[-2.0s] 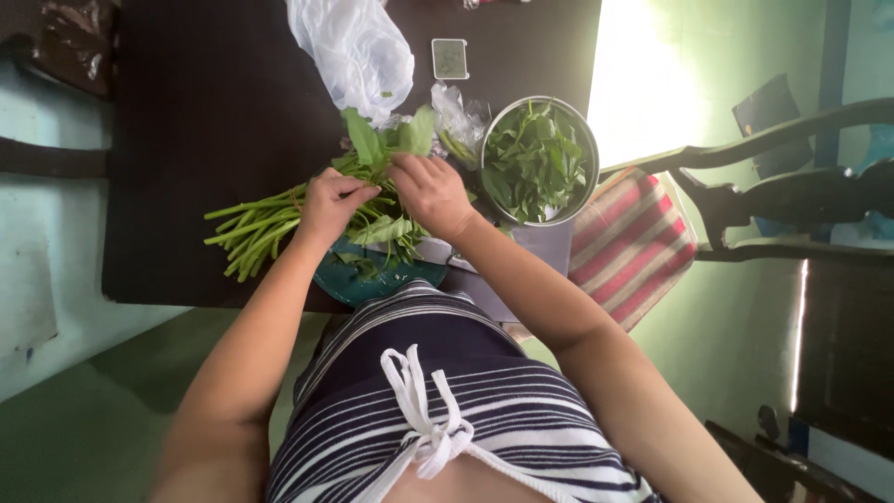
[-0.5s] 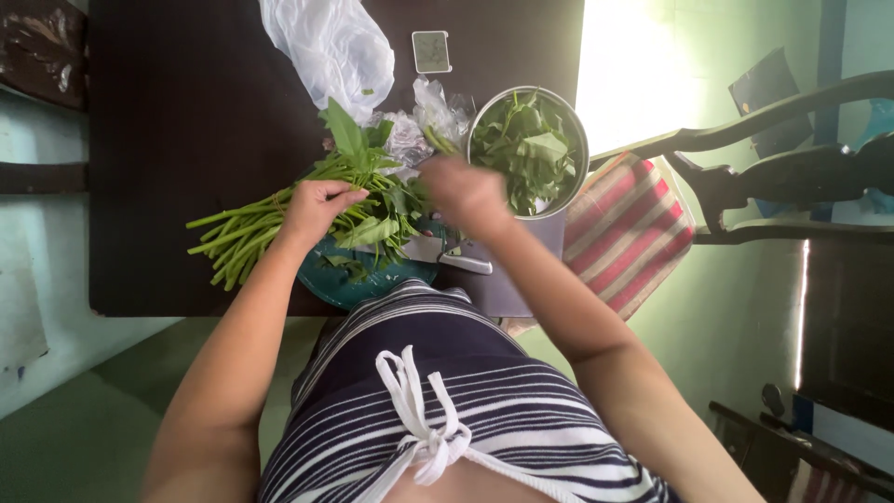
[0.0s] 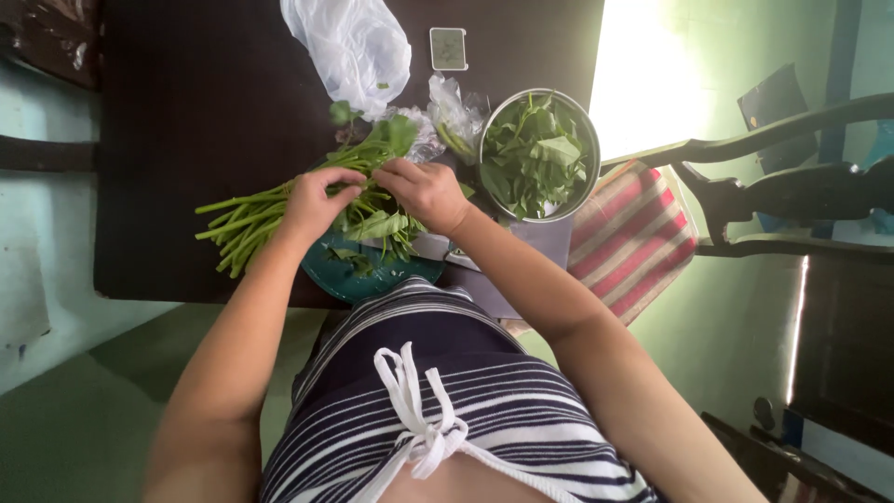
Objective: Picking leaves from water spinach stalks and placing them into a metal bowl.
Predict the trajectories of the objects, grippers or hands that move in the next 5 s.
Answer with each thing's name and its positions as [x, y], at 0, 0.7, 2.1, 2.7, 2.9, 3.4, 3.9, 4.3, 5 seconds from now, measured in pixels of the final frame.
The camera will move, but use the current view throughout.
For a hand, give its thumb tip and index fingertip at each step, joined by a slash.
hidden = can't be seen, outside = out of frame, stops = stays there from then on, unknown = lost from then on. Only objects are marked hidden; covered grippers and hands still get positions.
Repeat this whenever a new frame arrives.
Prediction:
bunch of water spinach stalks: [307, 204] [314, 208] [313, 202] [313, 198] [312, 198] [305, 198] [314, 198] [323, 209] [327, 222]
left hand: [363, 195]/[363, 175] [370, 189]/[367, 183] [377, 200]/[374, 194] [378, 198]/[375, 193] [377, 197]/[372, 193] [374, 196]/[370, 189] [331, 161]/[344, 152] [354, 193]/[357, 179] [343, 202]/[345, 194]
right hand: [391, 187]/[376, 175] [376, 191]/[382, 185] [395, 155]/[388, 164] [537, 155]/[538, 152] [538, 160]/[546, 150] [382, 172]/[379, 172] [562, 149]/[571, 137] [551, 167]/[567, 150] [458, 218]/[462, 207]

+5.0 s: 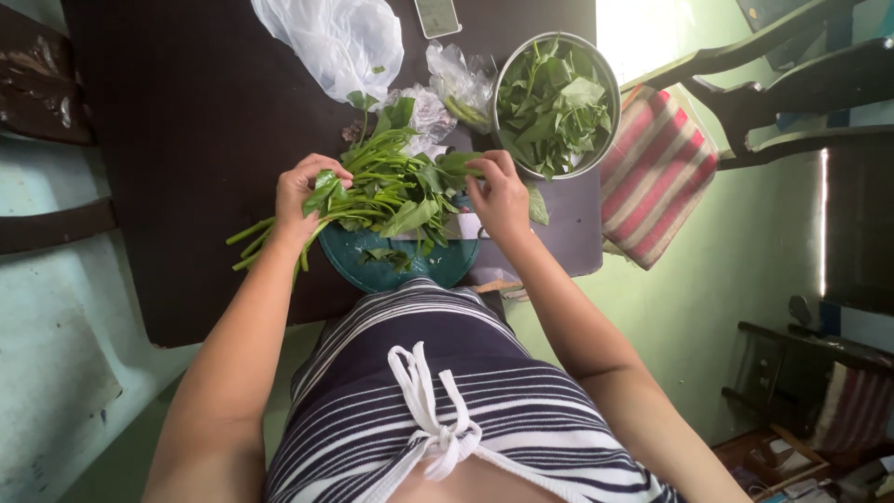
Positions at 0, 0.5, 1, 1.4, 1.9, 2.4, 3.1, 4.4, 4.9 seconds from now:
bunch of water spinach stalks: [335, 207] [337, 202] [357, 198] [361, 192] [356, 185] [350, 194] [345, 188] stops
left hand: [348, 184]/[348, 175] [344, 167]/[341, 156] [372, 163]/[370, 148] [382, 166]/[382, 156] [379, 161]/[379, 153] [374, 166]/[371, 144] [400, 152]/[405, 145] [405, 165]/[400, 148] [379, 151]/[376, 147]
right hand: [469, 179]/[470, 167] [468, 194]/[467, 186] [437, 177]/[432, 170] [403, 156]/[397, 149] [385, 156]/[387, 149] [535, 62]/[532, 57] [568, 116]/[568, 107] [433, 161]/[402, 133] [403, 162]/[391, 142]

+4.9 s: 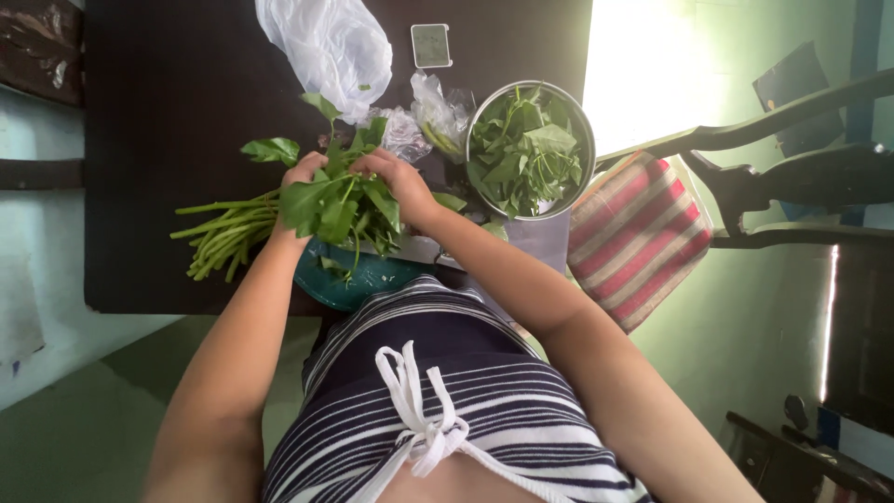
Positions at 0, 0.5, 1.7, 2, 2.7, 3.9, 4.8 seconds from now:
left hand: [341, 178]/[339, 174] [348, 194]/[351, 171] [364, 169]/[368, 164] [371, 178]/[376, 167] [379, 175]/[383, 164] [389, 179]/[389, 173] [379, 177]/[378, 170]
right hand: [362, 192]/[353, 172] [377, 173]/[374, 155] [396, 168]/[388, 176] [382, 179]/[384, 181] [386, 187]/[388, 181] [416, 150]/[415, 137] [398, 184]/[385, 166]

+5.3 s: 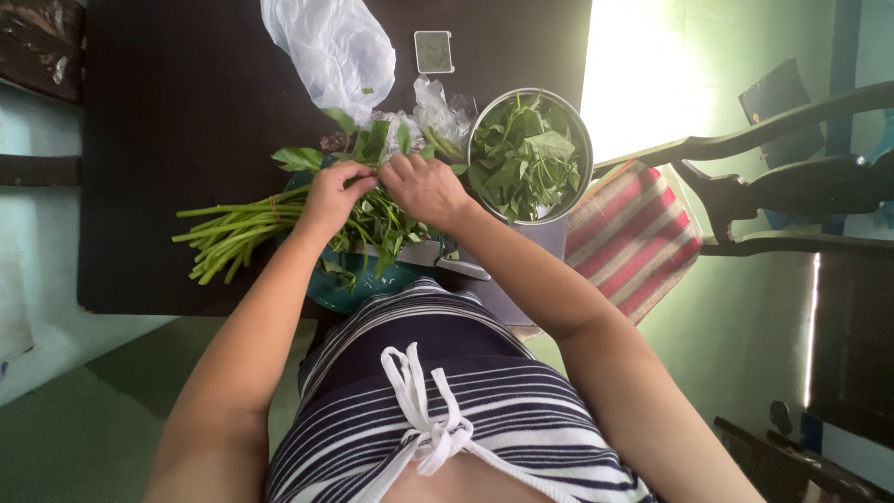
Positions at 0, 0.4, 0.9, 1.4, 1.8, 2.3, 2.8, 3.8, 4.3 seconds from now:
left hand: [373, 183]/[370, 173] [372, 181]/[372, 175] [370, 185]/[367, 175] [377, 197]/[379, 186] [376, 184]/[381, 181] [392, 183]/[396, 176] [390, 189]/[389, 179] [367, 181]/[363, 172] [356, 186]/[351, 174]
right hand: [391, 185]/[392, 173] [394, 158]/[389, 159] [380, 176]/[386, 167] [443, 110]/[440, 118] [485, 128]/[477, 139] [397, 178]/[403, 162] [397, 186]/[400, 171] [417, 152]/[415, 155] [375, 185]/[369, 163]

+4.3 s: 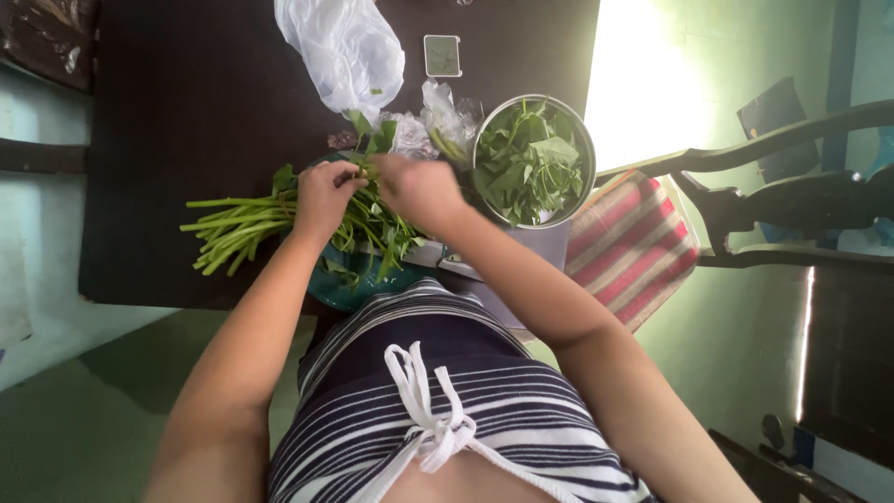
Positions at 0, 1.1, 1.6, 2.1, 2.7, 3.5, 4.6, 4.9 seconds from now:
left hand: [362, 183]/[357, 172] [348, 182]/[359, 164] [391, 205]/[397, 208] [357, 192]/[387, 178] [381, 169]/[386, 173] [370, 174]/[372, 173] [379, 189]/[382, 184] [377, 187]/[383, 178]
right hand: [381, 182]/[376, 161] [523, 148]/[530, 151] [506, 155]/[530, 123] [496, 176]/[505, 160] [412, 188]/[401, 169] [427, 175]/[424, 163] [404, 159]/[403, 170] [385, 189]/[394, 188]

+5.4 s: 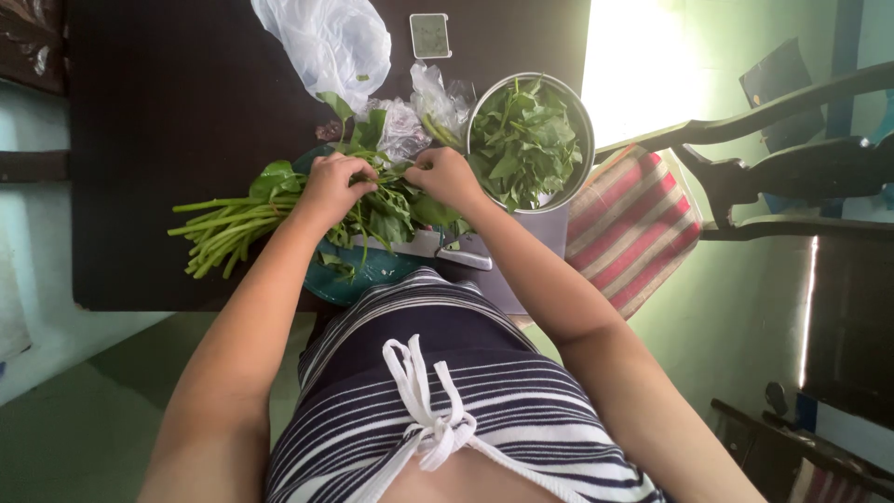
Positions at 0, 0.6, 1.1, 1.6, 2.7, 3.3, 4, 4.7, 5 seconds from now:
bunch of water spinach stalks: [296, 210] [295, 208] [296, 206] [296, 206] [307, 198] [337, 192] [349, 196] stops
left hand: [373, 188]/[372, 179] [369, 184]/[365, 176] [366, 179]/[358, 169] [352, 165]/[359, 144] [348, 167]/[353, 162] [354, 175]/[358, 152] [343, 138]/[345, 139] [365, 164]/[366, 155] [351, 151]/[355, 135]
right hand: [411, 176]/[418, 173] [385, 167]/[390, 158] [375, 170]/[382, 166] [526, 130]/[533, 128] [384, 180]/[381, 171] [379, 136]/[379, 136] [442, 166]/[439, 172] [413, 121]/[409, 106] [400, 196]/[395, 190]

